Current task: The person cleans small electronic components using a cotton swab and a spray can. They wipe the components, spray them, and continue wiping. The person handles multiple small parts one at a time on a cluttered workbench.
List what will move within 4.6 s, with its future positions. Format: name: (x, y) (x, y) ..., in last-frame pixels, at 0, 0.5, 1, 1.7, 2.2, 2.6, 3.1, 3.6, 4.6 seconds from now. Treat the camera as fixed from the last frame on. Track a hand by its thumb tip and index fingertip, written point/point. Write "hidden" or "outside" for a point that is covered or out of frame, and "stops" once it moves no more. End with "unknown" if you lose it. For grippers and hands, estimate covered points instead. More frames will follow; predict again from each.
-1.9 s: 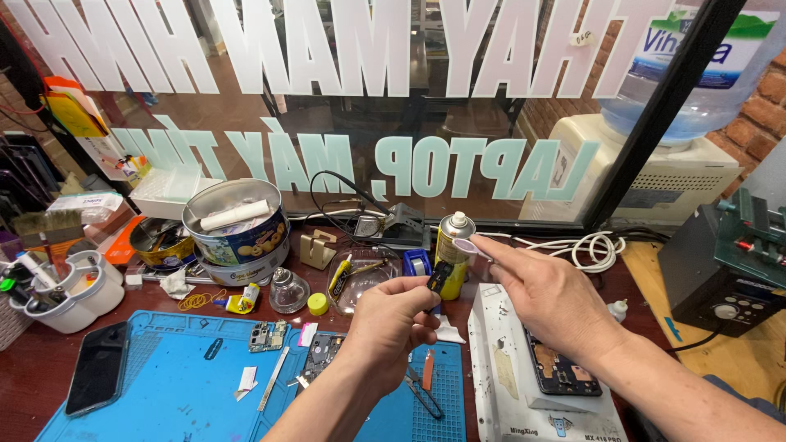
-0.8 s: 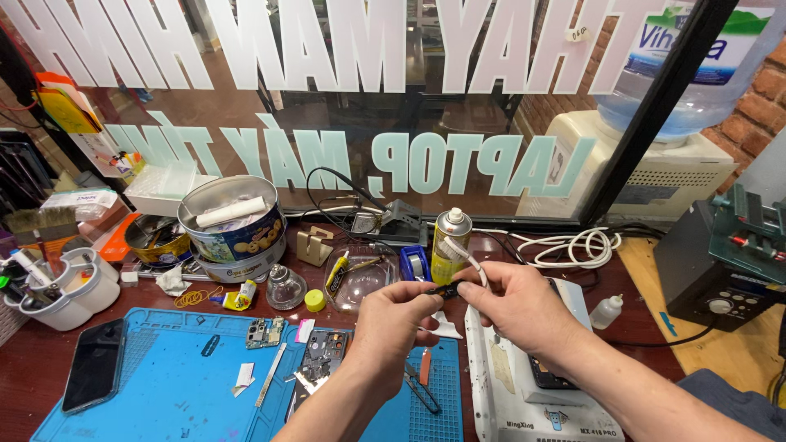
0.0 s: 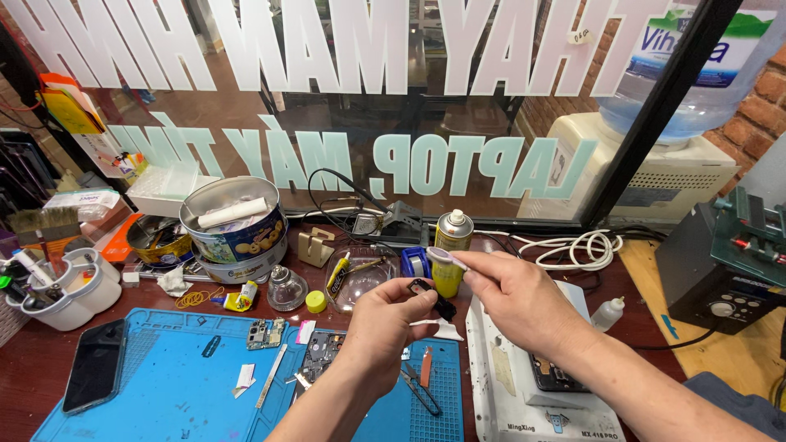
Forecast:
small black circuit board: (436, 302) (433, 302) (431, 313) (425, 323) (424, 309) (426, 308) (423, 301) (428, 294) (422, 290)
white and purple toothbrush: (457, 263) (457, 265) (448, 278) (441, 308) (459, 283) (449, 305) (456, 281) (455, 280) (462, 269)
left hand: (433, 294)/(433, 295) (430, 295)/(428, 296) (424, 297)/(431, 295) (428, 313)/(417, 283) (426, 317)/(423, 289) (433, 316)/(416, 282) (422, 306)/(424, 293) (414, 305)/(419, 296) (416, 291)/(418, 300)
right hand: (467, 275)/(452, 254) (465, 280)/(453, 259) (462, 294)/(442, 265) (459, 317)/(435, 293) (471, 294)/(453, 271) (467, 312)/(444, 290) (468, 293)/(453, 270) (474, 295)/(457, 271) (473, 281)/(460, 260)

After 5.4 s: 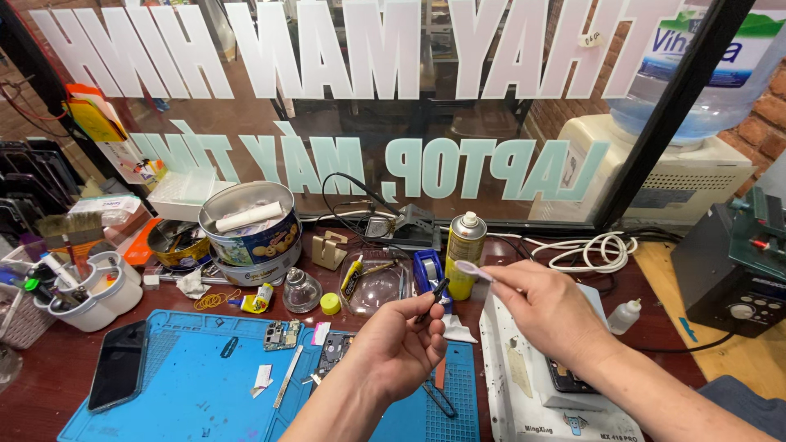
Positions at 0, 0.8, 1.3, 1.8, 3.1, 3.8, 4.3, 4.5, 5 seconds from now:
white and purple toothbrush: (483, 274) (467, 303) (455, 300) (475, 281) (469, 293) (481, 285) (468, 296) (481, 278) (489, 271)
right hand: (493, 286)/(483, 270) (476, 314)/(467, 304) (472, 312)/(458, 297) (488, 296)/(479, 280) (489, 307)/(472, 286) (492, 298)/(482, 284) (483, 307)/(470, 289) (490, 293)/(485, 275) (496, 286)/(490, 270)

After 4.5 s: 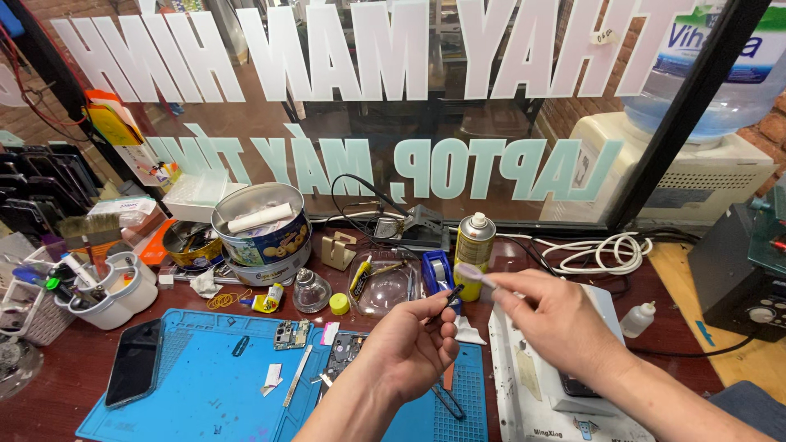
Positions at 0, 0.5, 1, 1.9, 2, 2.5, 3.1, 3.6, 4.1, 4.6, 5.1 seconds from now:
small black circuit board: (451, 297) (451, 293) (446, 298) (451, 314) (459, 320) (473, 323) (476, 328) (475, 329) (467, 328) (454, 332) (410, 313)
white and purple toothbrush: (486, 281) (497, 274) (481, 289) (509, 301) (513, 305) (549, 291) (598, 310) (573, 295) (561, 311) (547, 324) (514, 295)
left hand: (442, 299)/(447, 299) (441, 299)/(444, 300) (438, 299)/(444, 295) (450, 293)/(460, 305) (460, 294)/(469, 304) (472, 302)/(487, 309) (477, 306)/(482, 319) (476, 311)/(490, 315) (471, 308)/(474, 319) (461, 307)/(468, 314) (399, 304)/(402, 300)
right hand: (496, 296)/(491, 277) (502, 289)/(496, 273) (495, 302)/(485, 285) (509, 320)/(488, 286) (504, 321)/(481, 288) (529, 304)/(515, 282) (532, 318)/(514, 290) (532, 311)/(511, 283) (522, 318)/(500, 290) (510, 327)/(485, 300) (498, 302)/(491, 305)

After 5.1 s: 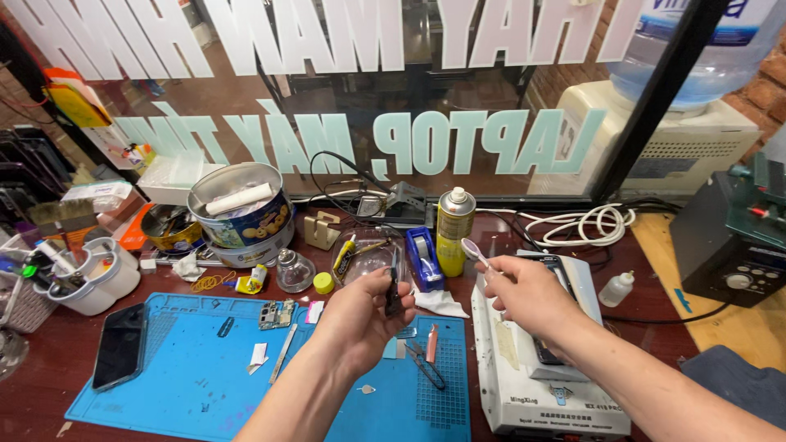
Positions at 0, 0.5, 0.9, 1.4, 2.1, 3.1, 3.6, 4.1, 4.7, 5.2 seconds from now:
small black circuit board: (394, 286) (335, 317) (342, 327) (401, 306) (493, 298) (489, 310) (485, 308) (474, 319) (469, 303) (477, 274)
white and purple toothbrush: (485, 262) (451, 351) (443, 362) stops
small white tissue: (438, 303) (438, 303) (440, 298) (408, 276) (475, 268) (465, 272) (471, 278) (472, 286) (516, 278) (509, 261)
left hand: (383, 277)/(387, 273) (324, 305)/(323, 303) (328, 318)/(334, 312) (393, 293)/(393, 284) (476, 282)/(470, 272) (481, 293)/(476, 275) (474, 305)/(471, 298) (480, 323)/(475, 308) (478, 300)/(472, 285) (472, 252)/(479, 242)
right hand: (482, 273)/(476, 276) (436, 346)/(437, 346) (448, 320)/(444, 302) (420, 271)/(416, 274) (481, 261)/(478, 269) (475, 278)/(468, 277) (472, 284)/(476, 286) (469, 296)/(476, 295) (499, 264)/(506, 254) (518, 243)/(505, 242)

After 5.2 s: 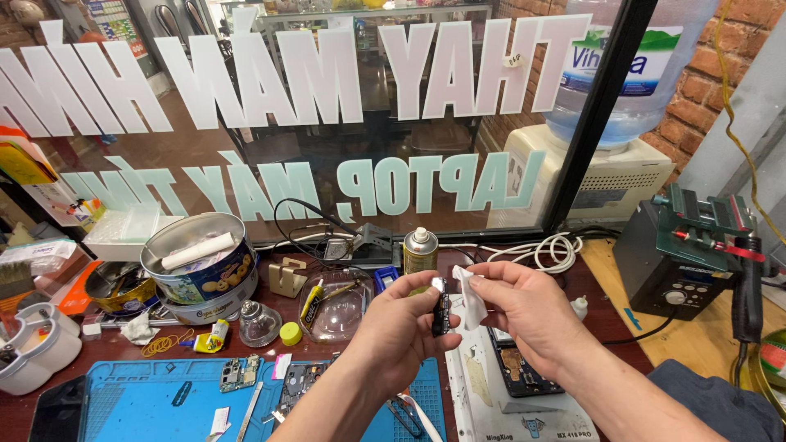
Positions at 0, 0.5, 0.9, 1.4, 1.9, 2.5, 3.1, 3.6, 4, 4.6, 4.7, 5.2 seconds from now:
small black circuit board: (441, 311) (417, 319) (397, 321) (407, 310) (405, 313) (434, 321) (439, 329) (452, 340) (452, 336) (456, 320) stops
small white tissue: (469, 296) (455, 255) (421, 234) (418, 237) (420, 234) (444, 322) (443, 306) (460, 329) (466, 326) (474, 304) (473, 300) (461, 305)
left hand: (434, 289)/(440, 278) (410, 303)/(416, 292) (388, 305)/(394, 299) (399, 296)/(404, 288) (396, 297)/(401, 290) (426, 301)/(427, 291) (436, 306)/(434, 297) (449, 318)/(449, 313) (445, 315)/(445, 307) (446, 302)/(448, 291) (446, 301)/(448, 292) (441, 301)/(443, 295)
right hand: (476, 278)/(465, 277) (453, 242)/(449, 238) (423, 232)/(422, 229) (421, 233)/(421, 230) (422, 230)/(421, 228) (438, 298)/(432, 309) (443, 304)/(438, 310) (458, 314)/(450, 328) (468, 309)/(463, 321) (484, 288)/(479, 292) (482, 283)/(476, 289) (465, 294)/(458, 308)

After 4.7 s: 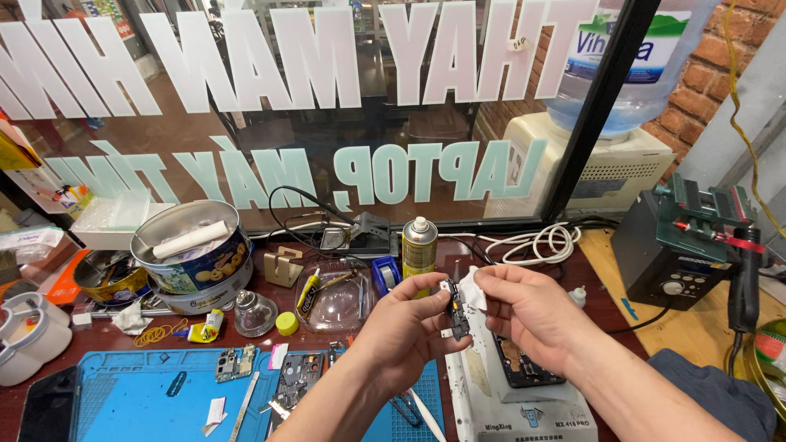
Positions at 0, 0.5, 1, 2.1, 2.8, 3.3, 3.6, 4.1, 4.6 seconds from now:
small black circuit board: (456, 309) (451, 311) (454, 313) (392, 296) (396, 275) (392, 295) (404, 306) (424, 325) (425, 308)
small white tissue: (473, 291) (461, 295) (469, 329) (415, 222) (414, 226) (382, 282) (410, 292) (429, 322) (434, 298)
left hand: (446, 292)/(448, 282) (441, 292)/(442, 285) (439, 293)/(435, 284) (375, 292)/(372, 292) (379, 287)/(378, 283) (383, 286)/(387, 278) (402, 296)/(412, 288) (413, 317)/(424, 315) (410, 314)/(414, 310)
right hand: (482, 273)/(476, 280) (465, 284)/(458, 298) (454, 292)/(453, 309) (416, 220)/(417, 216) (416, 223)/(416, 219) (394, 275)/(390, 267) (420, 303)/(415, 290) (439, 319)/(438, 312) (439, 305)/(438, 297)

